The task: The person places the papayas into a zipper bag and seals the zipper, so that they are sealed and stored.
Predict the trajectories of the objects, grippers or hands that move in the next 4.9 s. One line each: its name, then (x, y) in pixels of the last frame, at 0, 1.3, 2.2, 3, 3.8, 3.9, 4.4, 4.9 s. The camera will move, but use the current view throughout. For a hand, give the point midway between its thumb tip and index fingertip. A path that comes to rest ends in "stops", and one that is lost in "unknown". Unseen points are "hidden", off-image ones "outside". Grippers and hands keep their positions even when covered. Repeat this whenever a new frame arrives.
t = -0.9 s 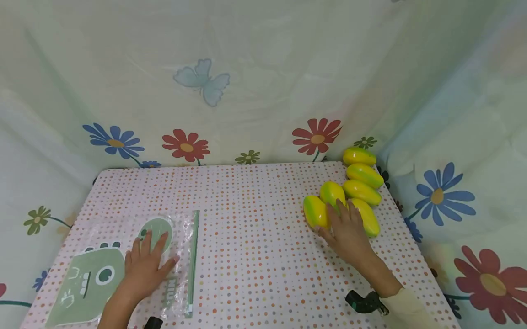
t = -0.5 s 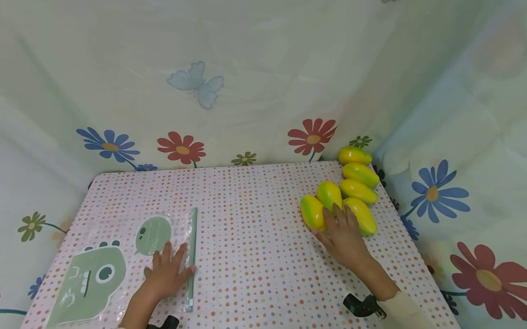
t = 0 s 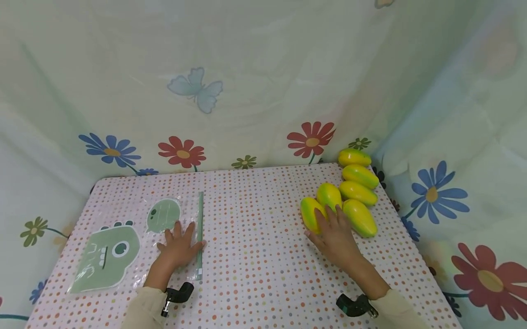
clear zipper bag with green dinosaur print: (140, 243) (144, 239) (144, 237) (144, 239) (145, 232) stops
left hand: (209, 233) (207, 236) (206, 237) (207, 246) (191, 246) stops
right hand: (323, 222) (219, 230) (212, 229) (212, 228) (212, 229) (212, 229) (269, 223) (319, 220)

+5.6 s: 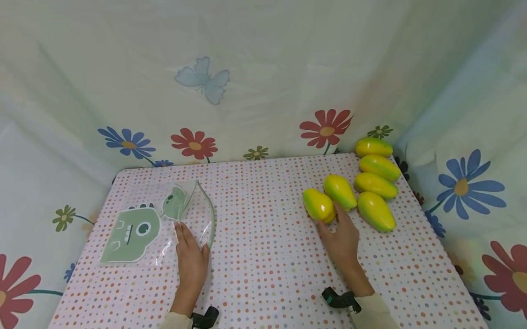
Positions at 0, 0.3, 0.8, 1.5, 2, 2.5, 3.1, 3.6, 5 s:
clear zipper bag with green dinosaur print: (159, 223) (159, 224) (160, 224) (173, 222) stops
yellow-green papaya: (319, 206) (316, 205) (274, 215) (225, 216) (210, 211) (199, 209) (194, 204) stops
left hand: (205, 236) (205, 235) (208, 234) (224, 235) stops
right hand: (337, 212) (336, 212) (295, 219) (245, 216) (237, 214) (230, 218) (252, 206) (328, 177) (345, 179)

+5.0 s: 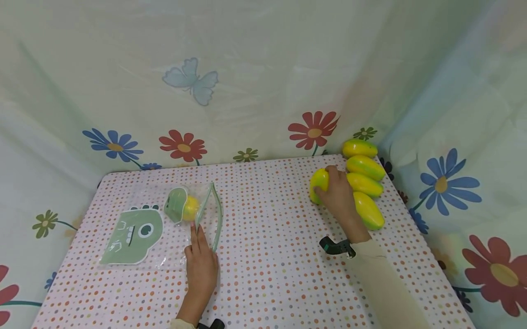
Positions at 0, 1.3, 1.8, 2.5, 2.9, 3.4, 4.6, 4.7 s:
clear zipper bag with green dinosaur print: (162, 225) (163, 224) (163, 224) (162, 223) (161, 224) (159, 227) (157, 234) (156, 235)
yellow-green papaya: (319, 186) (284, 200) (240, 206) (216, 206) (210, 205) (200, 203) (181, 205) (181, 205)
right hand: (333, 179) (305, 200) (262, 207) (236, 209) (231, 212) (229, 211) (280, 194) (303, 190)

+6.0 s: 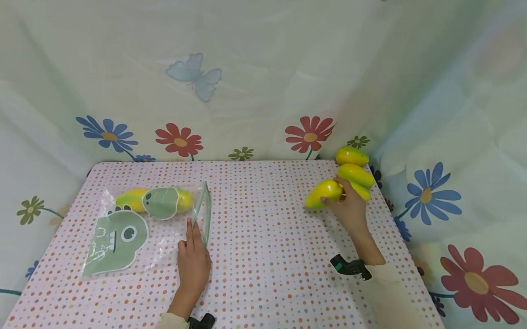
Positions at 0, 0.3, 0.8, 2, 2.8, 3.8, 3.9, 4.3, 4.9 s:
yellow-green papaya: (324, 195) (286, 206) (238, 211) (213, 202) (207, 199) (212, 205) stops
left hand: (211, 235) (211, 235) (213, 236) (221, 236) stops
right hand: (340, 190) (307, 204) (256, 209) (235, 205) (228, 205) (279, 197) (298, 191) (349, 184) (357, 187)

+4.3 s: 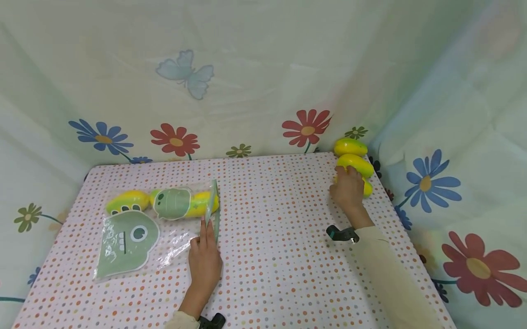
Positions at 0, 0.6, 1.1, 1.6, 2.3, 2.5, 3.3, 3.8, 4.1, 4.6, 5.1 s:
clear zipper bag with green dinosaur print: (159, 227) (160, 227) (159, 227) (158, 227) (167, 228) (167, 228) (167, 227) (174, 225) stops
yellow-green papaya: (357, 186) (346, 181) (346, 182) (292, 204) (235, 224) (233, 225) (220, 227) (205, 225) (193, 234) stops
left hand: (224, 235) (223, 235) (222, 235) (220, 234) (227, 231) (228, 232) (227, 231) (236, 234) (234, 235) stops
right hand: (348, 177) (356, 179) (353, 179) (306, 198) (252, 218) (249, 219) (241, 225) (238, 227) (244, 227) (288, 206) (341, 171)

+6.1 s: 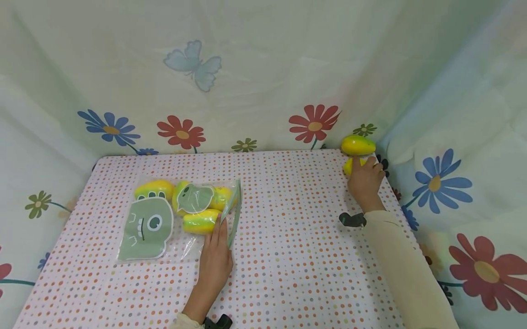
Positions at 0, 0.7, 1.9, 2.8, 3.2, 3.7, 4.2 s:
yellow-green papaya: (359, 166) (358, 176) (245, 218) (223, 221) (215, 220) (202, 224) (201, 226)
right hand: (368, 166) (366, 176) (266, 213) (249, 221) (248, 221) (244, 230) (250, 223)

